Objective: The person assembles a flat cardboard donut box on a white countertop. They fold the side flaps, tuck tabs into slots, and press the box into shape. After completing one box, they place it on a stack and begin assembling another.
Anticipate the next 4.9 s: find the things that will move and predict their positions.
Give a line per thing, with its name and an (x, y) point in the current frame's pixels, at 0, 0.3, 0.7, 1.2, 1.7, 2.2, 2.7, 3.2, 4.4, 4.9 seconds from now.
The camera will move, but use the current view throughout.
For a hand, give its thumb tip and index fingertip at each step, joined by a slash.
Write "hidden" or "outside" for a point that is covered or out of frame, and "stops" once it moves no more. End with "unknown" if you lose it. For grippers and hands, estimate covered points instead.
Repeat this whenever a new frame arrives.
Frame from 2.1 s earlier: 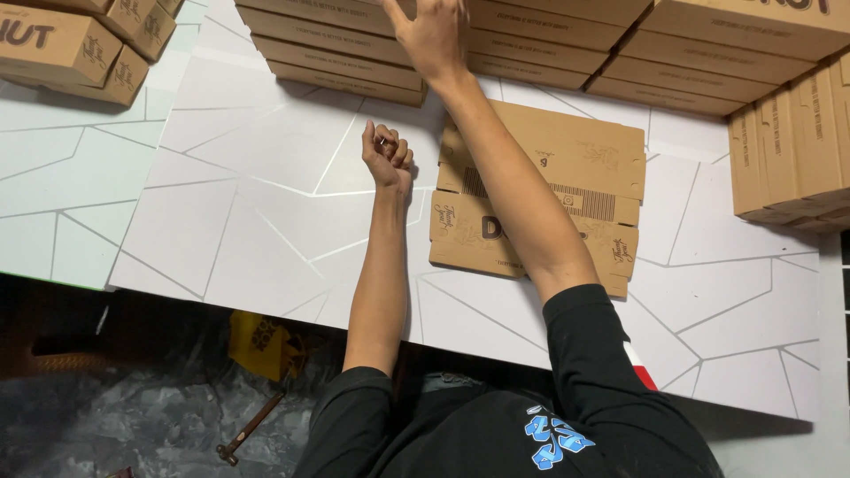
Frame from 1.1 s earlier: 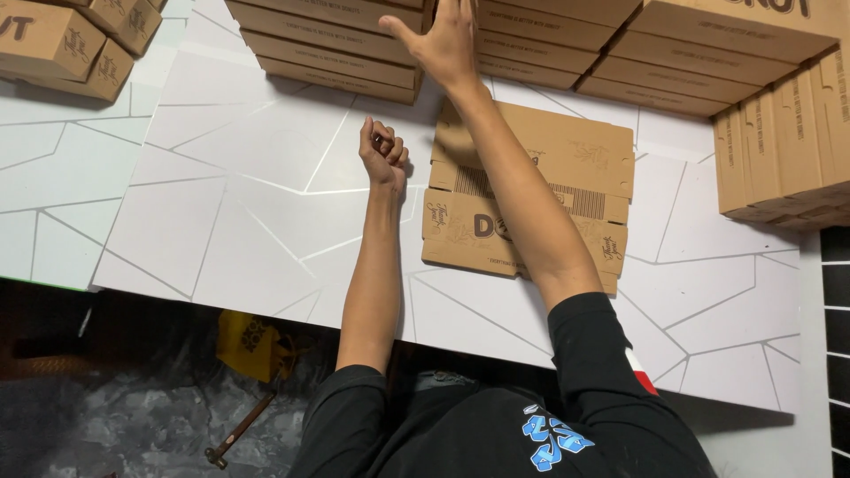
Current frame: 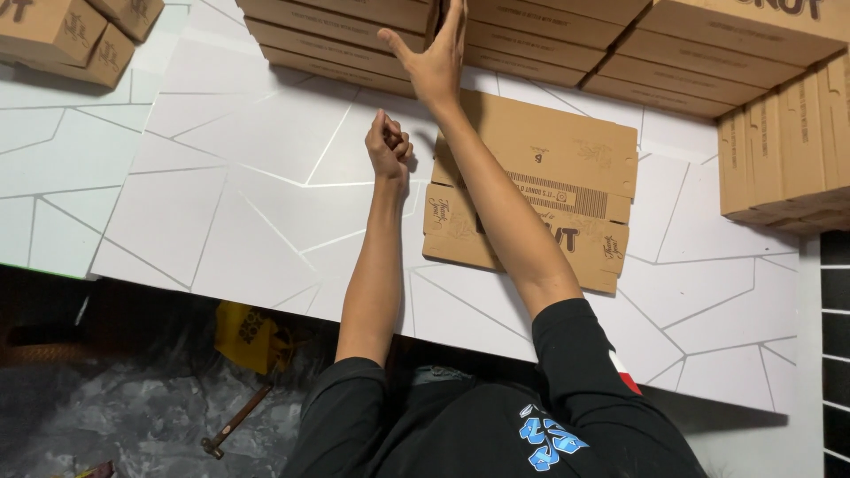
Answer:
flat cardboard donut box blank: (531, 190) (531, 190) (531, 190) (531, 190) (520, 200) (526, 193) (538, 190) (565, 135) (523, 207) (517, 206)
left hand: (382, 111)/(391, 135) (423, 120)/(414, 146) (448, 165)/(435, 173) (442, 185)/(431, 179) (452, 205)/(445, 199) (496, 262)/(502, 254) (507, 247)/(511, 244) (512, 194)/(520, 192) (544, 260)/(530, 212) (519, 265)/(524, 216)
right hand: (381, 29)/outside (448, 125)/(483, 77) (536, 319)/(542, 245) (545, 321)/(546, 263) (555, 292)/(548, 288) (567, 280)/(562, 272) (576, 261)/(576, 259) (654, 248)/(667, 240) (637, 229)/(659, 209) (576, 240)/(576, 221)

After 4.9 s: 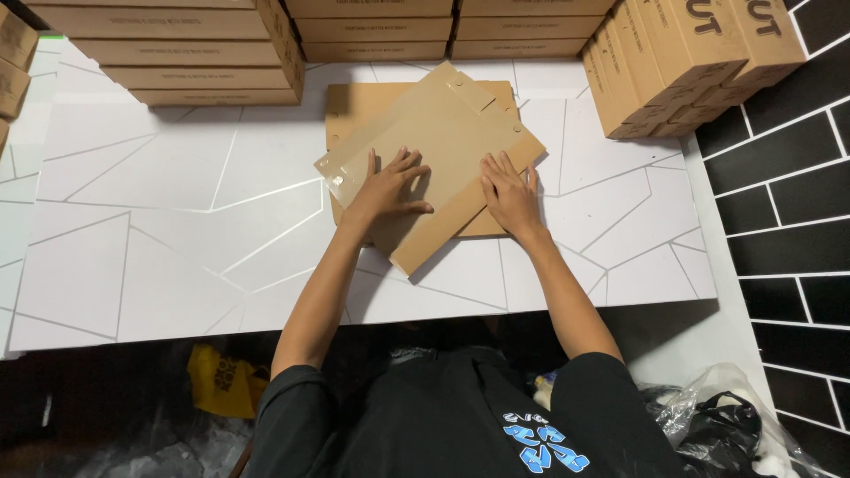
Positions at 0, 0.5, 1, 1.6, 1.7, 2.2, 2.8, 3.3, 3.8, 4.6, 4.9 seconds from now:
flat cardboard donut box blank: (430, 167) (431, 157) (441, 146) (451, 144) (450, 144) (450, 145) (450, 143) (444, 146) (443, 145) (436, 144) (435, 141)
left hand: (434, 213)/(429, 170) (432, 219)/(426, 171) (416, 205)/(402, 166) (410, 199)/(397, 165) (409, 199)/(395, 165) (408, 196)/(396, 165) (407, 196)/(395, 165) (400, 199)/(386, 166) stops
right hand: (481, 178)/(478, 162) (430, 224)/(441, 193) (489, 186)/(507, 163) (412, 231)/(426, 199) (447, 212)/(464, 186) (408, 227)/(435, 191) (488, 199)/(513, 178) (399, 232)/(423, 198) (495, 204)/(520, 184) (401, 241)/(414, 210) (486, 198)/(506, 181)

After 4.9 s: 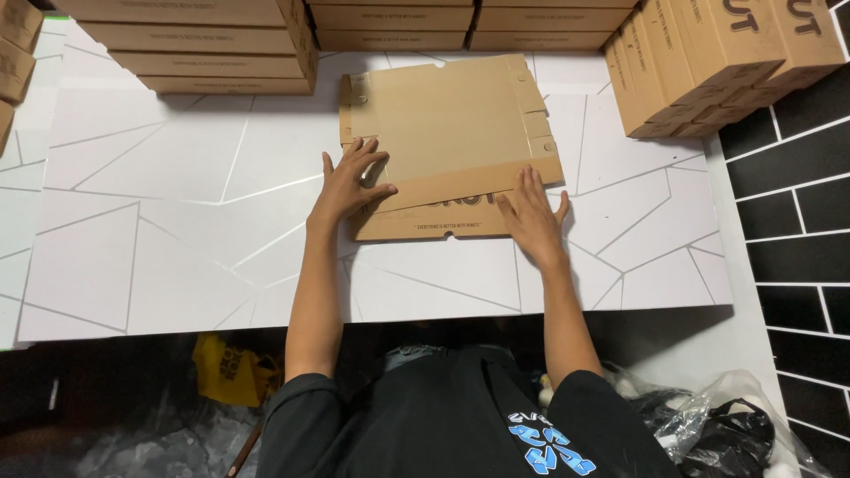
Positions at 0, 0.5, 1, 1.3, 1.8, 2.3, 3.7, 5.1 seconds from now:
right hand: (497, 191)/(518, 174) (367, 247)/(381, 209) (477, 186)/(498, 166) (458, 188)/(486, 164) (419, 203)/(441, 171) (423, 193)/(452, 165) (415, 205)/(434, 176) (495, 174)/(530, 157)

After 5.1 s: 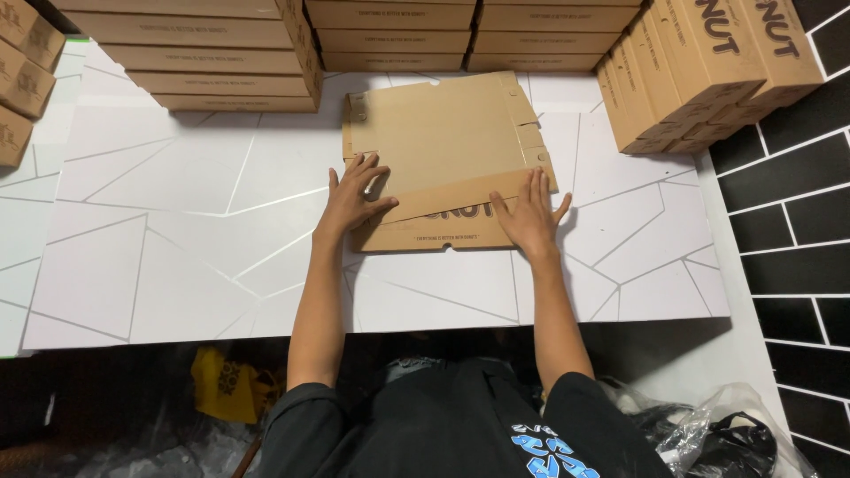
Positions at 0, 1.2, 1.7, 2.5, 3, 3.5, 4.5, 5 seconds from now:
right hand: (494, 190)/(528, 174) (464, 195)/(496, 176) (386, 236)/(409, 200) (416, 218)/(449, 185) (422, 225)/(441, 196) (464, 208)/(494, 187) (483, 204)/(514, 184) (392, 246)/(406, 217)

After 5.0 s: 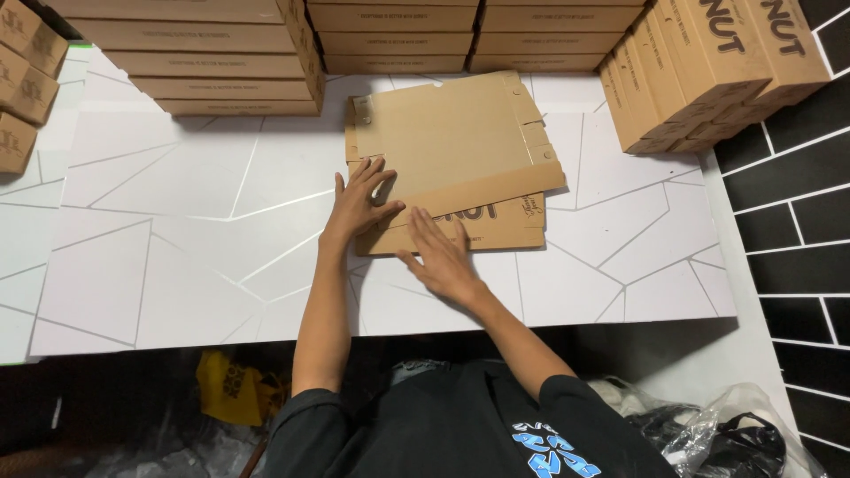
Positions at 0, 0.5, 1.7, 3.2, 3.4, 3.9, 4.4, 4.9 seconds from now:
right hand: (394, 248)/(408, 218) (503, 197)/(527, 183) (485, 201)/(511, 181) (386, 248)/(408, 212) (403, 241)/(419, 209) (509, 192)/(535, 176) (394, 245)/(414, 210) (468, 205)/(488, 184)

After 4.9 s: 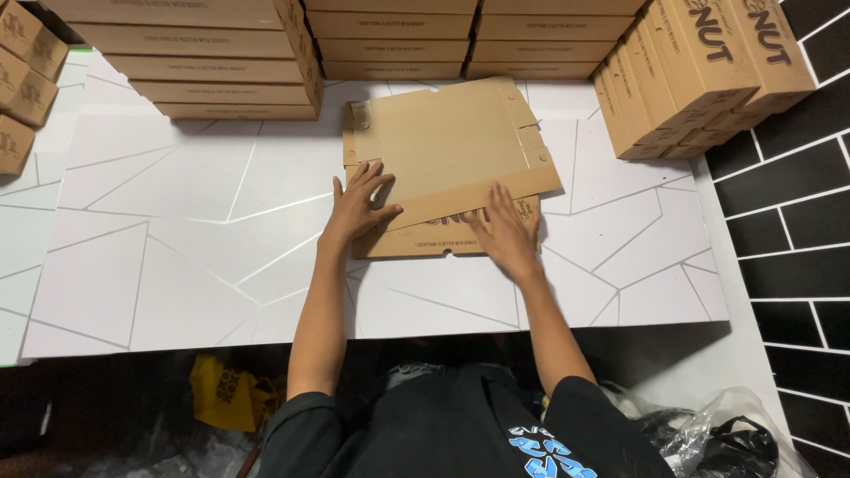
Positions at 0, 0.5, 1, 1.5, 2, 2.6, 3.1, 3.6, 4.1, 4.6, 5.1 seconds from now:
right hand: (466, 209)/(486, 189) (407, 238)/(434, 201) (446, 219)/(467, 193) (447, 214)/(478, 188) (420, 234)/(443, 203) (440, 221)/(469, 194) (437, 226)/(459, 198) (474, 206)/(503, 184) (406, 243)/(420, 212) (497, 193)/(527, 178) (393, 250)/(409, 216)

